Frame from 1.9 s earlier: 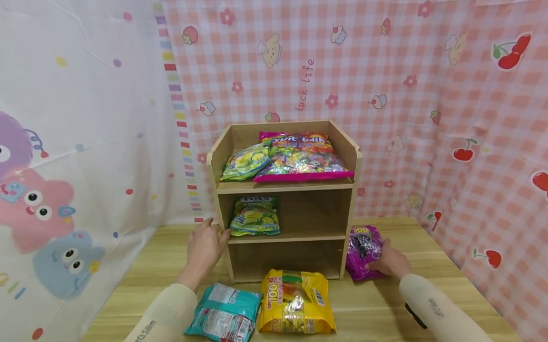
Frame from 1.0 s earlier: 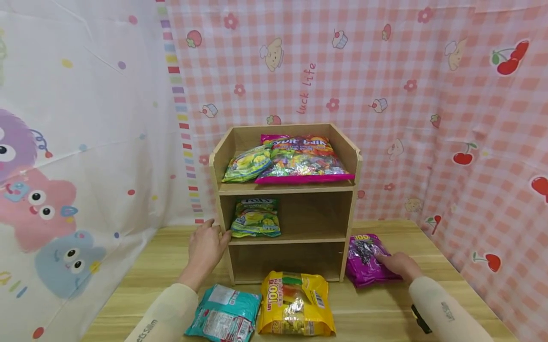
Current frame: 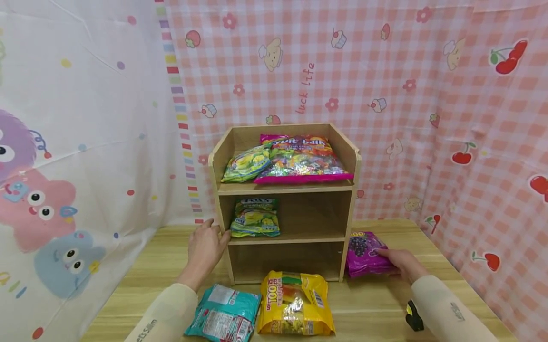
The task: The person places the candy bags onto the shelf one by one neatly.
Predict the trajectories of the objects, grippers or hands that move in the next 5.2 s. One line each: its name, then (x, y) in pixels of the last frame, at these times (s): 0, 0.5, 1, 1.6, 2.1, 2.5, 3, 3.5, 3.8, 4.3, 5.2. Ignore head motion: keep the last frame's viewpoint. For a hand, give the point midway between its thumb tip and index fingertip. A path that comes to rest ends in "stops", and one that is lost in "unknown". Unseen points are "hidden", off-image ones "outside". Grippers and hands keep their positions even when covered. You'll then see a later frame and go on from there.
purple grape candy bag: (367, 255) (367, 255) (367, 255) (366, 255) (366, 255) (364, 256) (359, 256) (364, 252) (368, 244) (376, 233) (393, 232)
right hand: (377, 251) (376, 250) (374, 245) (374, 243) (373, 244) (371, 239) (362, 238) (372, 234) (379, 231) (390, 233) (409, 245)

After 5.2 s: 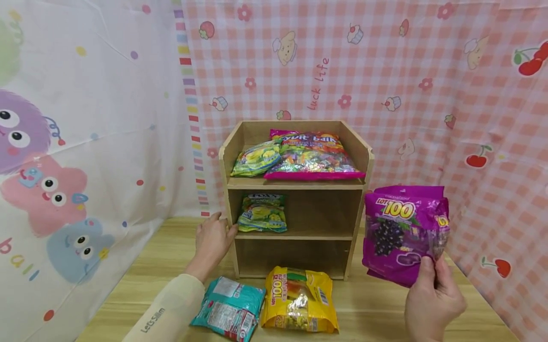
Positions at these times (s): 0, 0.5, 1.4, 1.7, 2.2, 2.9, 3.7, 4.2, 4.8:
purple grape candy bag: (404, 234) (364, 243) (324, 237) (320, 226) (318, 220) (319, 218) (319, 214) stops
right hand: (419, 248) (384, 252) (346, 234) (342, 224) (341, 222) (315, 232) (309, 241) (309, 242) (309, 233)

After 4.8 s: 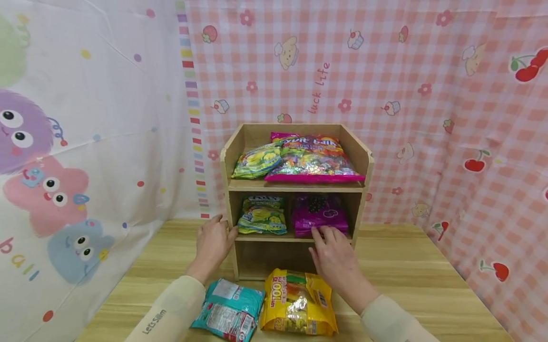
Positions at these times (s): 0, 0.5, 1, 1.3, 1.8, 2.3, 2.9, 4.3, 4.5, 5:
right hand: (308, 235) (306, 236) (304, 236) (304, 235) (303, 233) (302, 232) (303, 235) (286, 310) (288, 306) (293, 290)

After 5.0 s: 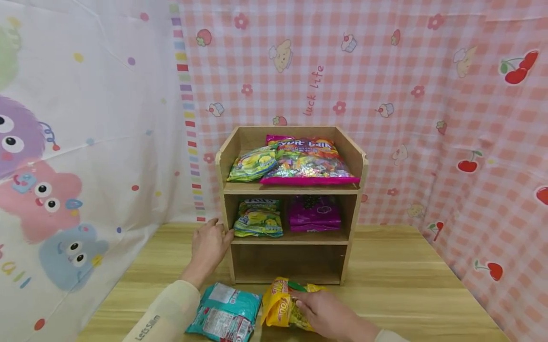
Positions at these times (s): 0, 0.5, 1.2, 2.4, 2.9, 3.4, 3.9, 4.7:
yellow mango candy bag: (289, 303) (296, 305) (312, 306) hidden (305, 301) (312, 274) (312, 275) (312, 265)
right hand: (289, 293) (310, 277) (323, 290) unknown

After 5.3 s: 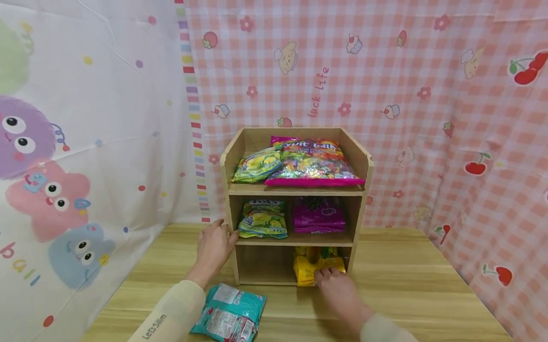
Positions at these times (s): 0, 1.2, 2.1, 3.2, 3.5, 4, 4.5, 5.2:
teal Fox's candy bag: (230, 314) (230, 314) (230, 314) (230, 314) (230, 314) (230, 314) (228, 313) (212, 299)
left hand: (235, 232) (235, 231) (235, 231) (235, 230) (233, 235) (211, 283) (211, 301) (194, 275)
right hand: (318, 272) (305, 284) (320, 275) (349, 233) stops

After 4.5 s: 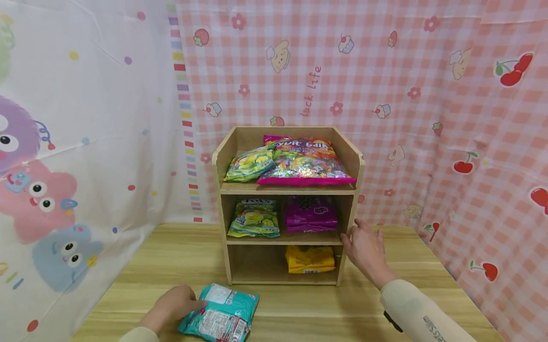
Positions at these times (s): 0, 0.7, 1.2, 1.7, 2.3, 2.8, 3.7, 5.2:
teal Fox's candy bag: (220, 314) (204, 299) (211, 298) (208, 310) (209, 312) (214, 311) (243, 301) (258, 278)
left hand: (203, 301) (186, 276) (211, 270) (200, 287) (188, 306) (195, 303) (227, 290) (257, 287)

